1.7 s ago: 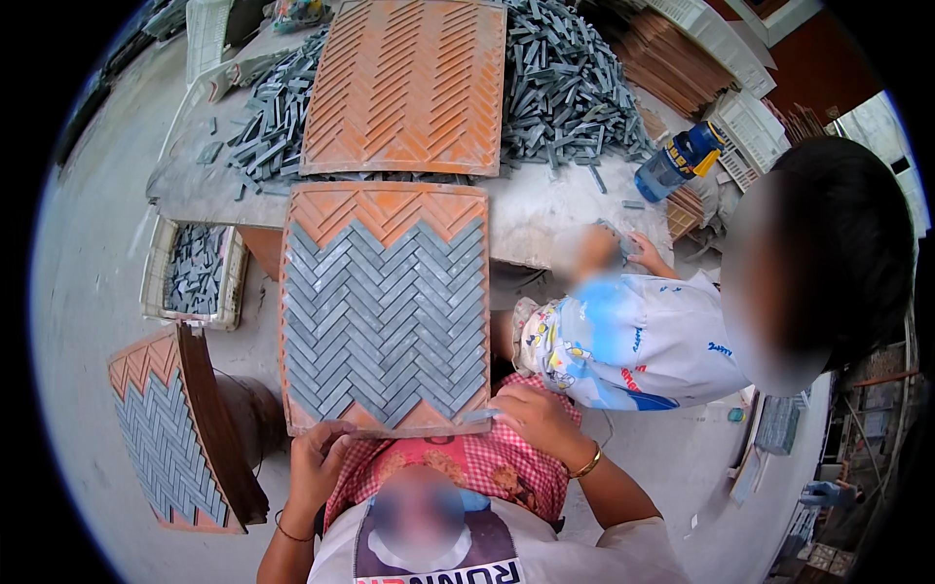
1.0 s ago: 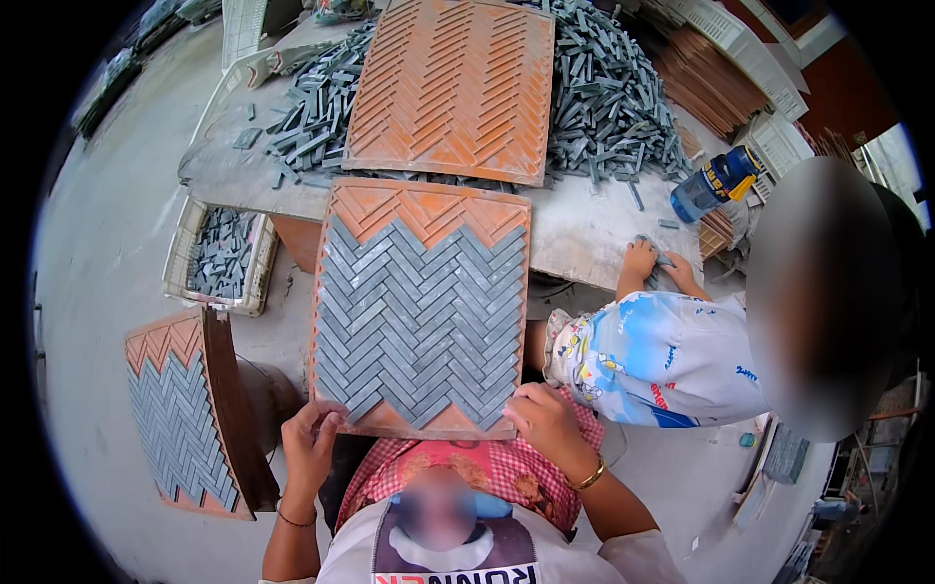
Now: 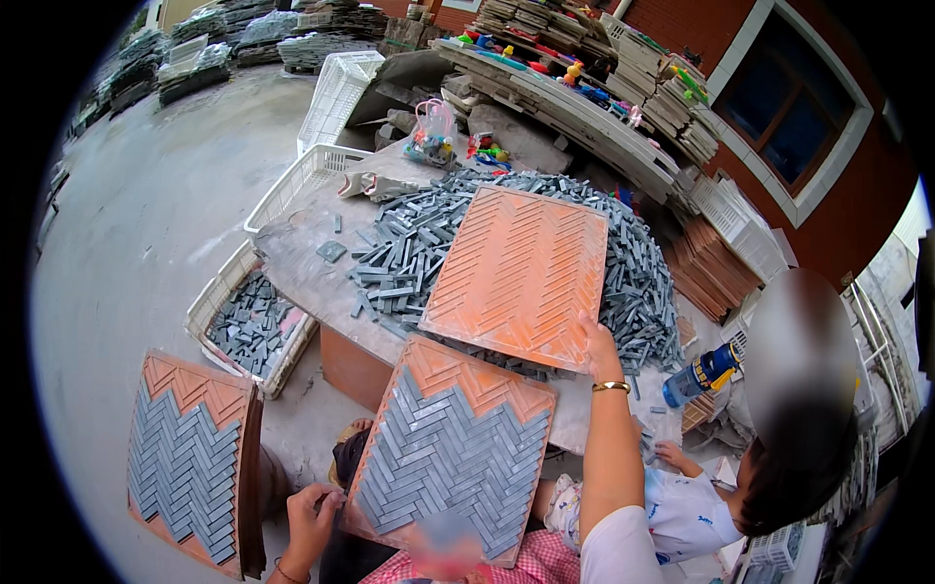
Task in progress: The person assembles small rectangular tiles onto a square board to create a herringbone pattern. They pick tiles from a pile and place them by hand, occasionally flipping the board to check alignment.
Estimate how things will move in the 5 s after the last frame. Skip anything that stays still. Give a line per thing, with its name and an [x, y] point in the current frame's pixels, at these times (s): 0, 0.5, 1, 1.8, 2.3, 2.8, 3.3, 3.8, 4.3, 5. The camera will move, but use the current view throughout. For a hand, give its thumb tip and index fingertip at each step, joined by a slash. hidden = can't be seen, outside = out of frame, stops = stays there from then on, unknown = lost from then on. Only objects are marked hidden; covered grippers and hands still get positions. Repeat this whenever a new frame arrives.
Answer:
orange herringbone mold board: [520, 273] [522, 240] [460, 464] [457, 462] stops
left hand: [332, 494]/[337, 495] [235, 323]/[318, 343] [312, 490]/[330, 457] [353, 493]/[363, 477] [359, 479]/[346, 479] [352, 471]/[338, 482] [364, 466]/[356, 437] [357, 469]/[360, 441] [368, 442]/[368, 419] [339, 518]/[332, 487]
right hand: [581, 313]/[572, 316] [581, 384]/[583, 380] [568, 445]/[558, 431] [520, 489]/[512, 485] [518, 484]/[526, 491] [510, 505]/[514, 491] [509, 497]/[520, 481] [511, 492]/[530, 478] [513, 477]/[538, 457] [503, 545]/[526, 522]

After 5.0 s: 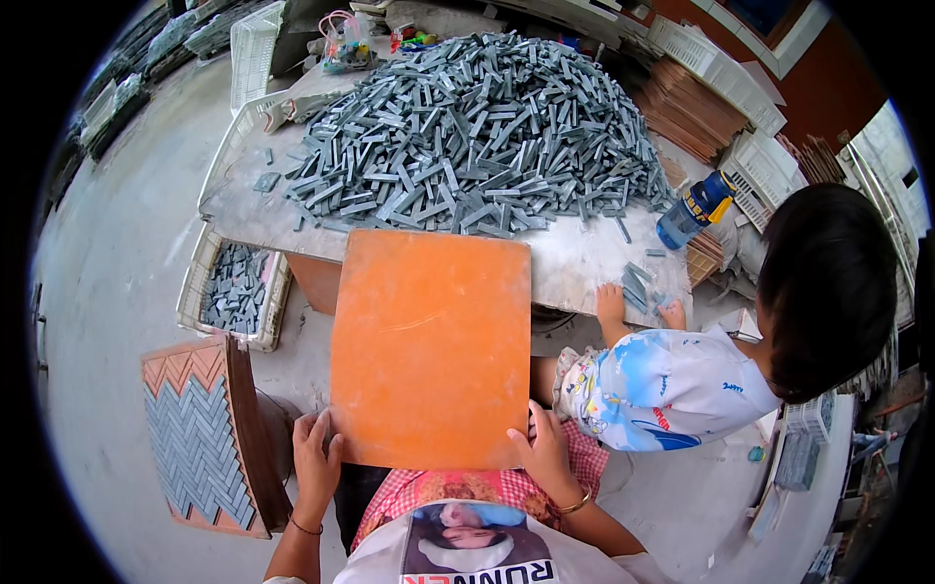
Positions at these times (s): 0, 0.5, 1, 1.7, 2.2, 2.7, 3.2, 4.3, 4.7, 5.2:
orange herringbone mold board: [432, 345] [427, 334] [434, 194] [449, 133] [460, 109] [456, 114] [441, 21] [418, 77] [423, 53] [362, 307]
left hand: [338, 440]/[323, 409] [250, 369]/[266, 344] [242, 121]/[260, 159] [311, 16]/[314, 49] outside/[345, 12] outside/[345, 27] [293, 57]/[268, 40] [230, 317]/[227, 283] [144, 337]/[199, 290] [146, 335]/[226, 308]
right hand: [512, 433]/[533, 402] [633, 348]/[590, 328] [684, 199]/[631, 200] [663, 113]/[625, 135] [606, 79]/[592, 102] [570, 121]/[571, 121] [543, 29]/[562, 25] [564, 127]/[575, 103] [583, 129]/[597, 129] [484, 266]/[481, 251]

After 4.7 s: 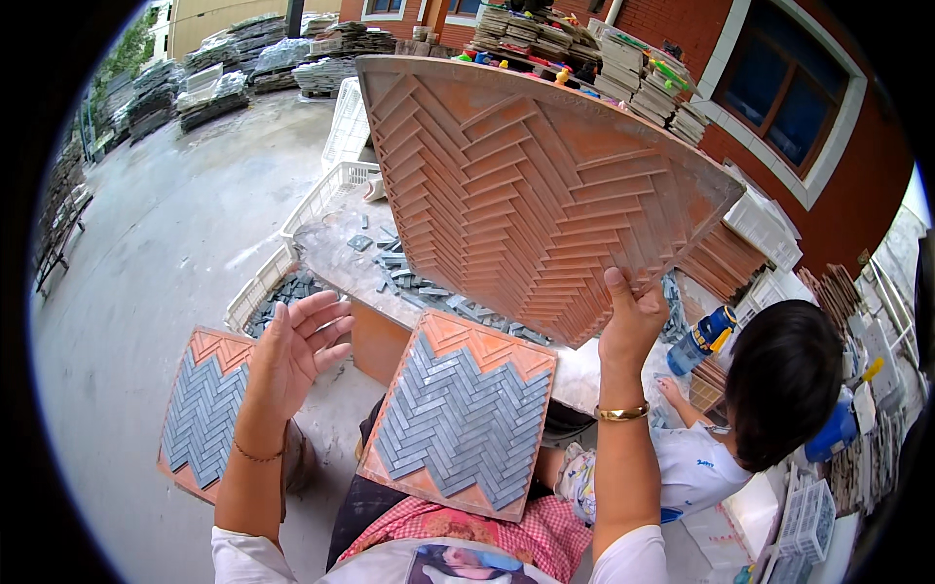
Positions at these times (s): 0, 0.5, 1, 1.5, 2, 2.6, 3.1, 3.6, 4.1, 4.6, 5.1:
orange herringbone mold board: [526, 201] [455, 347] [481, 234] [565, 219] [546, 243] [564, 207] [525, 204] [519, 236] [485, 343] [465, 409] [466, 415]
left hand: [283, 303]/[331, 296] [274, 304]/[340, 319] [331, 328]/[354, 332] [339, 428]/[347, 426] [351, 441]/[358, 439] [350, 396]/[357, 394] [327, 230]/[357, 233] [409, 204]/[418, 206] [364, 282]/[396, 296] [375, 433]/[364, 406] [375, 424]/[375, 403]
right hand: [609, 269]/[619, 270] [537, 341]/[539, 329] [567, 265]/[577, 258] [616, 234]/[617, 240] [590, 265]/[588, 269] [630, 230]/[632, 228] [623, 247]/[627, 229] [605, 281]/[609, 271] [580, 373]/[578, 362] [539, 448]/[528, 431] [544, 460]/[553, 442]

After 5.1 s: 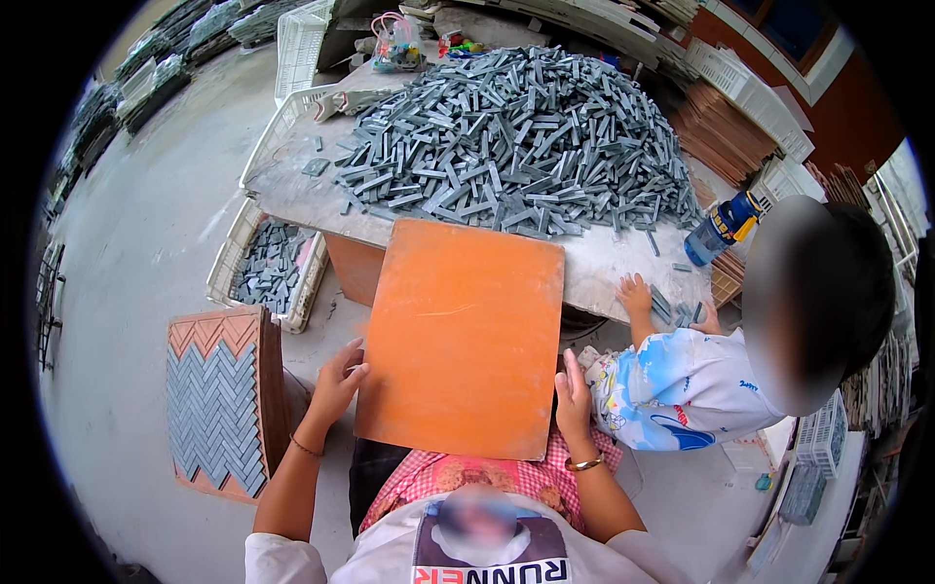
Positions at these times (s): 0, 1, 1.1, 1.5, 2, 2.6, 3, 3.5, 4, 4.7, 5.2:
orange herringbone mold board: [465, 336] [464, 335] [463, 335] [466, 323] [464, 335] [458, 338] [456, 333] [466, 328] [466, 335] [483, 196] [472, 191]
left hand: [367, 368]/[363, 342] [391, 301]/[397, 297] [390, 302]/[396, 300] [394, 289]/[402, 287] [383, 314]/[379, 297] [344, 336]/[368, 316] [357, 332]/[357, 299] [379, 364]/[365, 329] [377, 369]/[370, 335] [286, 139]/[351, 123] [276, 125]/[370, 137]
right hand: [559, 375]/[567, 352] [530, 346]/[560, 329] [531, 346]/[559, 332] [538, 331]/[562, 319] [537, 353]/[563, 331] [581, 363]/[568, 339] [578, 354]/[575, 330] [543, 379]/[558, 354] [539, 390]/[559, 364] [680, 233]/[613, 240] [685, 232]/[615, 237]

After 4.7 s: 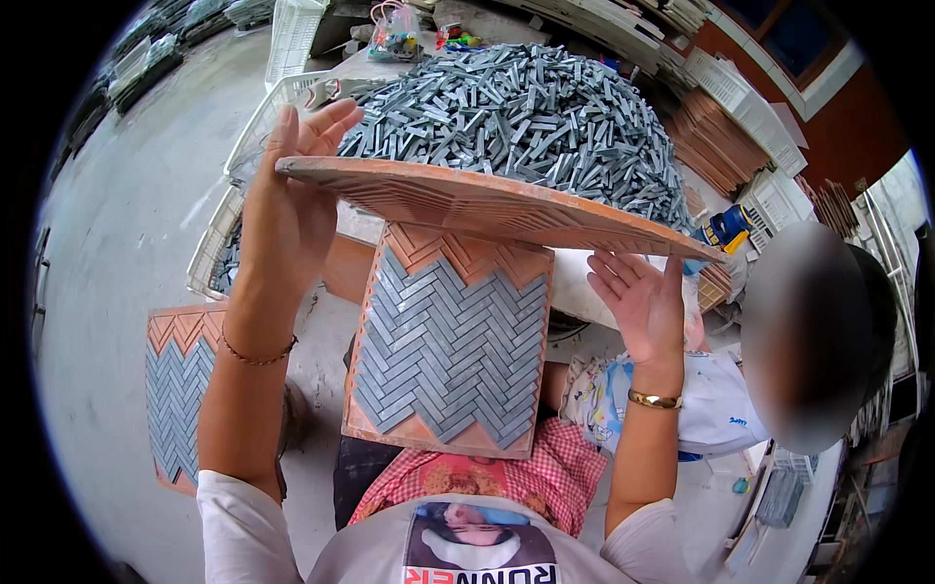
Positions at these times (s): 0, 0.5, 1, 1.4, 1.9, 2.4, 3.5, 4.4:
orange herringbone mold board: [489, 204] [477, 198] [469, 267] [445, 317] [453, 364] [459, 340] stops
left hand: [284, 132]/[353, 118] [273, 116]/[375, 135] [273, 196]/[373, 188] [342, 346]/[358, 330] [363, 430]/[352, 417] [369, 392]/[357, 389] [363, 340]/[359, 308] [362, 312]/[353, 292]
right hand: [680, 251]/[611, 253] [685, 251]/[613, 250] [667, 287]/[625, 270] [587, 372]/[575, 315] [553, 425]/[562, 386] [541, 395]/[550, 363] [524, 360]/[548, 337] [521, 349]/[551, 325]

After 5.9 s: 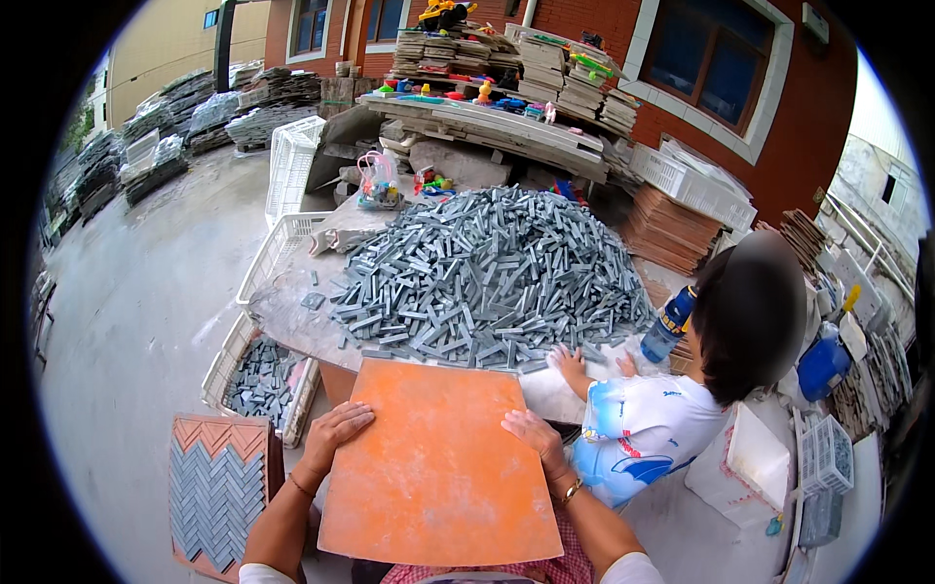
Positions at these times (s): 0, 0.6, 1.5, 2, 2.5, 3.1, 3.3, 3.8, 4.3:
orange herringbone mold board: [438, 457] [435, 454] [452, 309] [469, 254] [453, 265] stops
left hand: [357, 431]/[372, 416] [335, 459]/[336, 429] [346, 287]/[334, 253] [392, 305]/[389, 310] [382, 324]/[375, 302] [325, 502]/[321, 489] [327, 498]/[324, 485] [332, 504]/[331, 493] [341, 513]/[340, 499]
right hand: [513, 443]/[506, 427] [533, 475]/[533, 455] [554, 340]/[566, 325] [518, 317]/[523, 313] [506, 300]/[519, 299] [521, 393]/[519, 384] [509, 413]/[506, 403] [492, 497]/[484, 491] [493, 500]/[485, 494]

